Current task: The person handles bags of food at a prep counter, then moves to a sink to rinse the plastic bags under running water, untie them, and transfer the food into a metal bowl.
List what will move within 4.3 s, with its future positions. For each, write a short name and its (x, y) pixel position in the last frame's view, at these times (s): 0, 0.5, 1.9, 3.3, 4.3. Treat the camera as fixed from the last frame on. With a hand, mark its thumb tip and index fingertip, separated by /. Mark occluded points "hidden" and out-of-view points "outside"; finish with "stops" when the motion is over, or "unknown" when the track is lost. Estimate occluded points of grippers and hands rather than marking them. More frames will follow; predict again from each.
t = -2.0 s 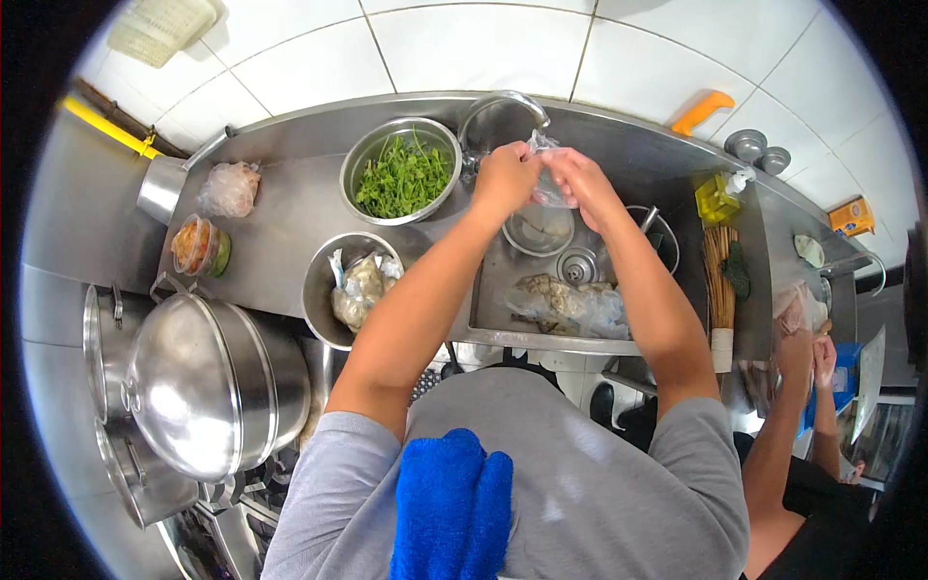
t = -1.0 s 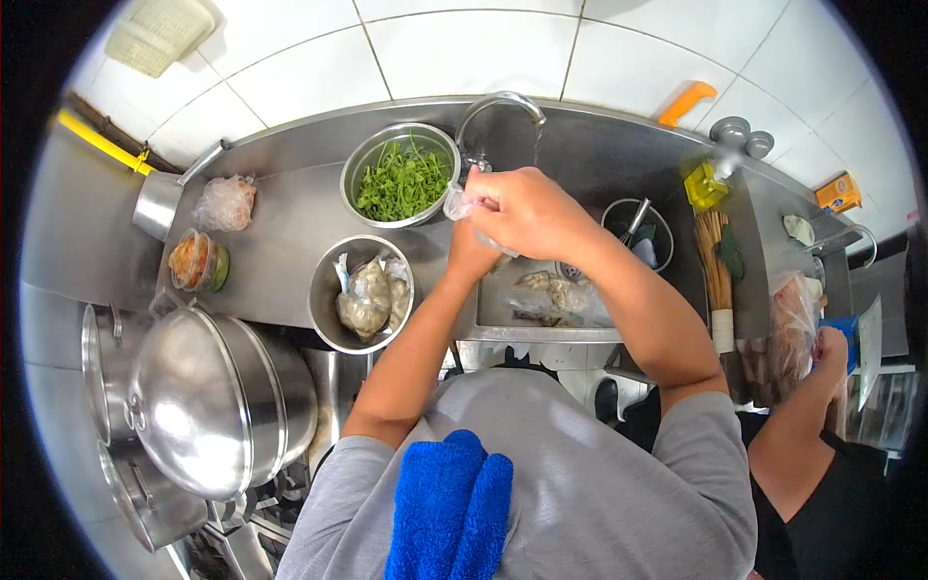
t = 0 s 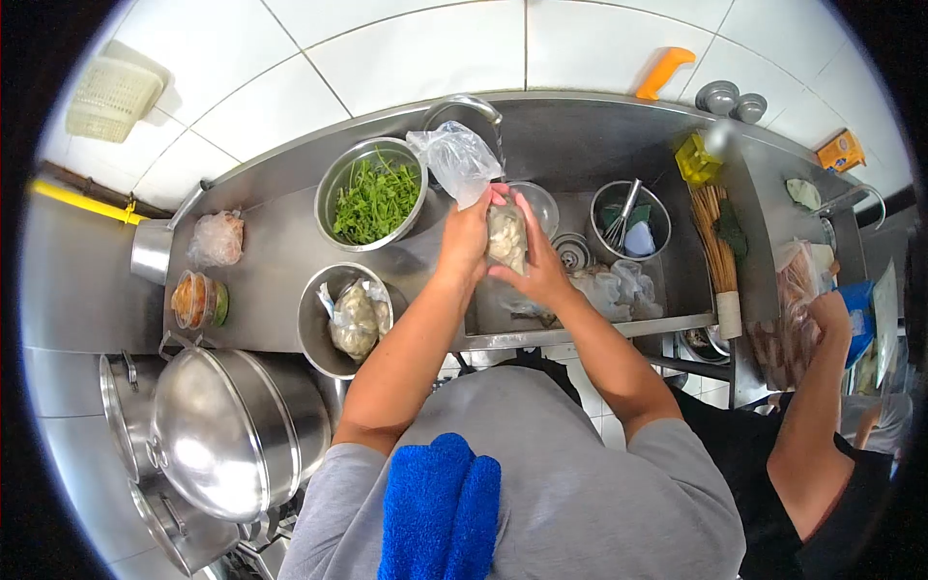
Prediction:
clear plastic bag of pale seafood: (500, 225) (518, 232) (522, 246) (506, 250) (502, 255)
left hand: (485, 187)/(499, 202) (508, 219)/(503, 208) (501, 251)/(499, 261) (492, 238)/(483, 236) (509, 241)/(504, 234)
right hand: (490, 272)/(520, 197) (531, 229)/(500, 225) (530, 270)/(528, 242) (539, 218)/(532, 194) (544, 227)/(564, 247)

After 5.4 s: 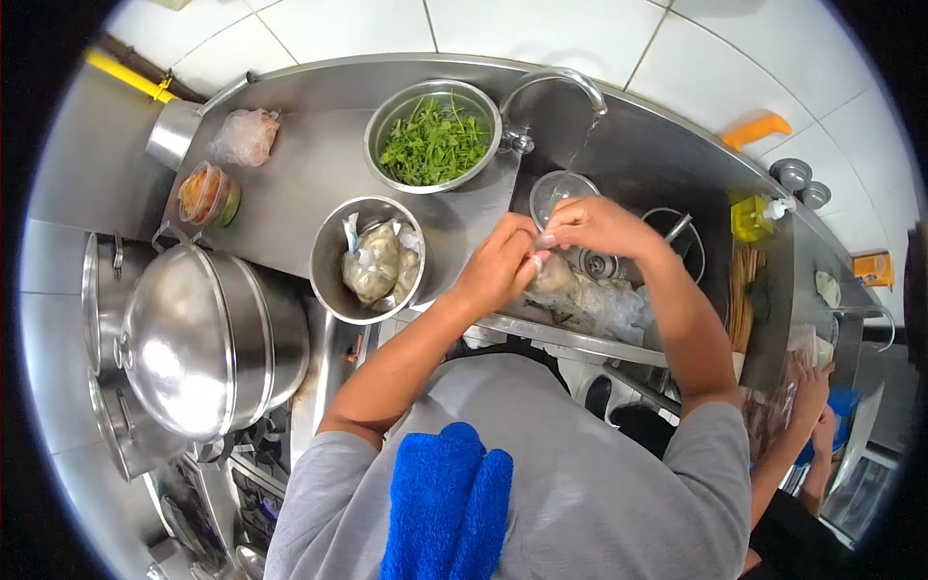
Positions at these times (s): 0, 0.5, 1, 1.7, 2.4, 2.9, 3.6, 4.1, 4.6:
clear plastic bag of pale seafood: (548, 267) (484, 254) (480, 236) (485, 252) (497, 243) (503, 252) (452, 249) (372, 253) (375, 280)
left hand: (540, 260)/(531, 252) (480, 239)/(483, 233) (471, 225)/(478, 217) (480, 223)/(489, 212) (490, 233)/(495, 223) (498, 248)/(503, 242) (448, 239)/(459, 221) (374, 301)/(389, 277) (541, 295)/(543, 294)
right hand: (552, 237)/(553, 243) (487, 258)/(495, 250) (477, 232)/(486, 228) (490, 235)/(493, 227) (502, 224)/(501, 219) (500, 228)/(505, 240) (486, 225)/(484, 238) (572, 263)/(573, 258) (552, 285)/(552, 283)

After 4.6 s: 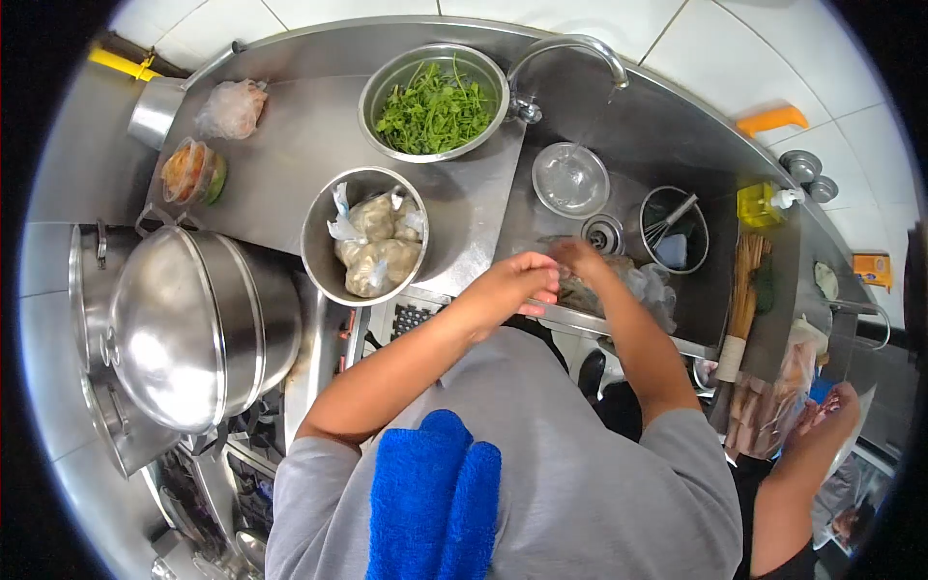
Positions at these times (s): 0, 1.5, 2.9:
clear plastic bag of pale seafood: (583, 281) (628, 150) (693, 248)
left hand: (553, 275)/(553, 272) (580, 91)/(571, 97) (616, 158)/(608, 141)
right hand: (554, 260)/(554, 258) (634, 99)/(629, 106) (613, 165)/(627, 159)

